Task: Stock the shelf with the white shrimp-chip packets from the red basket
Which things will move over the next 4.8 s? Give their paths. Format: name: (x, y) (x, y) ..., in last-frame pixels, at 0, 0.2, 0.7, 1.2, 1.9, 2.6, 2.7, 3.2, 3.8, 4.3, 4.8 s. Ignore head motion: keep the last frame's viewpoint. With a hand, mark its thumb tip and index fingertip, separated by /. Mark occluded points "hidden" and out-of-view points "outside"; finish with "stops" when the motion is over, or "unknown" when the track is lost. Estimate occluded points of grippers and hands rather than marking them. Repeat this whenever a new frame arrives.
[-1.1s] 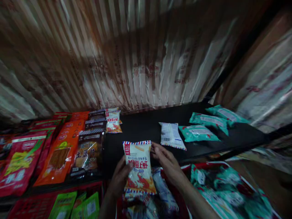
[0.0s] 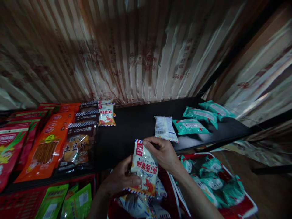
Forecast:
white shrimp-chip packet: (144, 168) (143, 167) (146, 165) (146, 161) (143, 157) (140, 159) (137, 158) (125, 144) (121, 143) (124, 146) (123, 145)
left hand: (141, 181)/(144, 161) (142, 179)/(143, 162) (144, 175)/(145, 162) (141, 168)/(143, 158) (137, 167)/(141, 154) (133, 162)/(138, 154) (131, 160)/(136, 153) (121, 148)/(123, 142) (118, 144)/(120, 143) stops
right hand: (143, 142)/(141, 145) (144, 143)/(142, 147) (149, 141)/(146, 145) (152, 141)/(150, 136) (153, 138)/(153, 141) (149, 138)/(148, 135) (150, 137)/(147, 135) (141, 146)/(139, 141) (126, 159)/(128, 155) (124, 166)/(127, 163) (127, 163)/(128, 161)

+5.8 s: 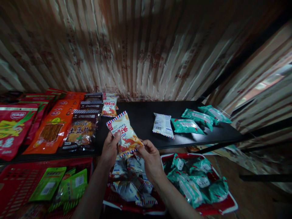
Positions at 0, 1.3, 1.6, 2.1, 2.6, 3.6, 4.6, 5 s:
white shrimp-chip packet: (124, 134) (126, 134) (133, 147) (138, 155) (140, 155) (137, 147) (124, 134) (123, 134)
left hand: (121, 131)/(120, 129) (126, 140)/(125, 130) (131, 151)/(135, 138) (135, 160)/(139, 144) (138, 160)/(141, 146) (132, 153)/(135, 141) (124, 136)/(126, 130) (124, 136)/(125, 129)
right hand: (136, 144)/(140, 149) (130, 155)/(125, 153) (145, 140)/(142, 132) (144, 138)/(143, 138) (150, 134)/(149, 136) (151, 132)/(149, 131) (142, 138)/(141, 132) (138, 141)/(136, 139)

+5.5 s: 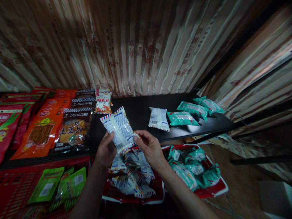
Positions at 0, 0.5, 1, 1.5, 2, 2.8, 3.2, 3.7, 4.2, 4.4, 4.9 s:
white shrimp-chip packet: (119, 130) (128, 140) (130, 140) (131, 139) (129, 143) (120, 144) (132, 140) (135, 132) (124, 129) (123, 128) (118, 128)
left hand: (115, 131)/(117, 123) (115, 133)/(114, 126) (114, 132)/(113, 131) (115, 130)/(114, 130) (116, 131)/(114, 134) (114, 134)/(112, 138) (110, 128)/(115, 131) (128, 141)/(129, 140) (119, 135)/(119, 135) (117, 134)/(118, 135) (114, 131)/(113, 134)
right hand: (134, 138)/(133, 135) (144, 141)/(140, 136) (147, 134)/(148, 136) (149, 130)/(148, 133) (147, 132)/(146, 133) (133, 157)/(122, 138) (136, 150)/(132, 128) (139, 135)/(136, 127) (130, 135)/(132, 123) (126, 138)/(132, 123) (122, 139)/(127, 128)

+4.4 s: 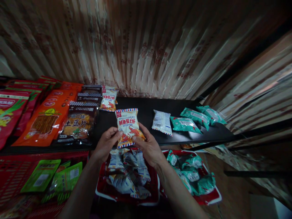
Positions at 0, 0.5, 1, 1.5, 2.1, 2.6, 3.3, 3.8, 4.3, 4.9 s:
white shrimp-chip packet: (129, 127) (124, 127) (121, 122) (119, 121) (113, 107) (109, 102) (108, 104) stops
left hand: (123, 132)/(123, 133) (120, 129)/(118, 132) (116, 128)/(117, 125) (113, 126)/(112, 120) (110, 125)/(107, 114) (109, 124)/(107, 112) (109, 126)/(108, 115) (110, 128)/(108, 117) (104, 125)/(104, 117) (109, 117)/(104, 106)
right hand: (133, 137)/(137, 123) (128, 137)/(132, 128) (130, 132)/(130, 126) (125, 128)/(129, 121) (116, 114)/(121, 108) (113, 110)/(118, 104) (113, 113)/(115, 108) (113, 113)/(116, 108) (113, 113)/(118, 107) (118, 109)/(121, 105)

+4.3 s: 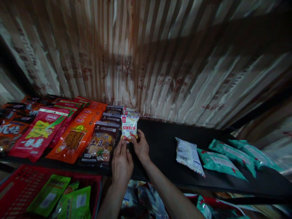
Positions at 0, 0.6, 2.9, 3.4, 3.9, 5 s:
white shrimp-chip packet: (189, 156) (189, 156) (189, 156) (189, 156) (189, 156) (180, 159)
left hand: (127, 150)/(126, 141) (131, 141)/(127, 130) (128, 139)/(126, 128) (130, 139)/(127, 128) (130, 139)/(127, 129) (157, 189)/(165, 184)
right hand: (134, 137)/(138, 130) (139, 133)/(141, 129) (137, 121)/(136, 121) (141, 118)/(135, 118) (141, 119)/(136, 118) (171, 173)/(173, 156)

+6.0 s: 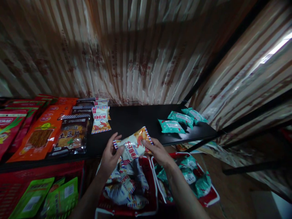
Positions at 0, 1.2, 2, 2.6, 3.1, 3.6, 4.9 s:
white shrimp-chip packet: (134, 145) (133, 138) (128, 155) (133, 159) (134, 157) (133, 154) (134, 147)
left hand: (122, 145)/(117, 134) (118, 134)/(118, 132) (123, 137)/(122, 139) (127, 140)/(130, 140) (127, 138)/(129, 139) (128, 141)/(128, 143) (132, 151)/(130, 140)
right hand: (142, 140)/(138, 144) (140, 141)/(134, 143) (142, 142)/(137, 141) (139, 143)/(138, 145) (141, 141)/(139, 142) (141, 138)/(140, 141) (145, 134)/(145, 131)

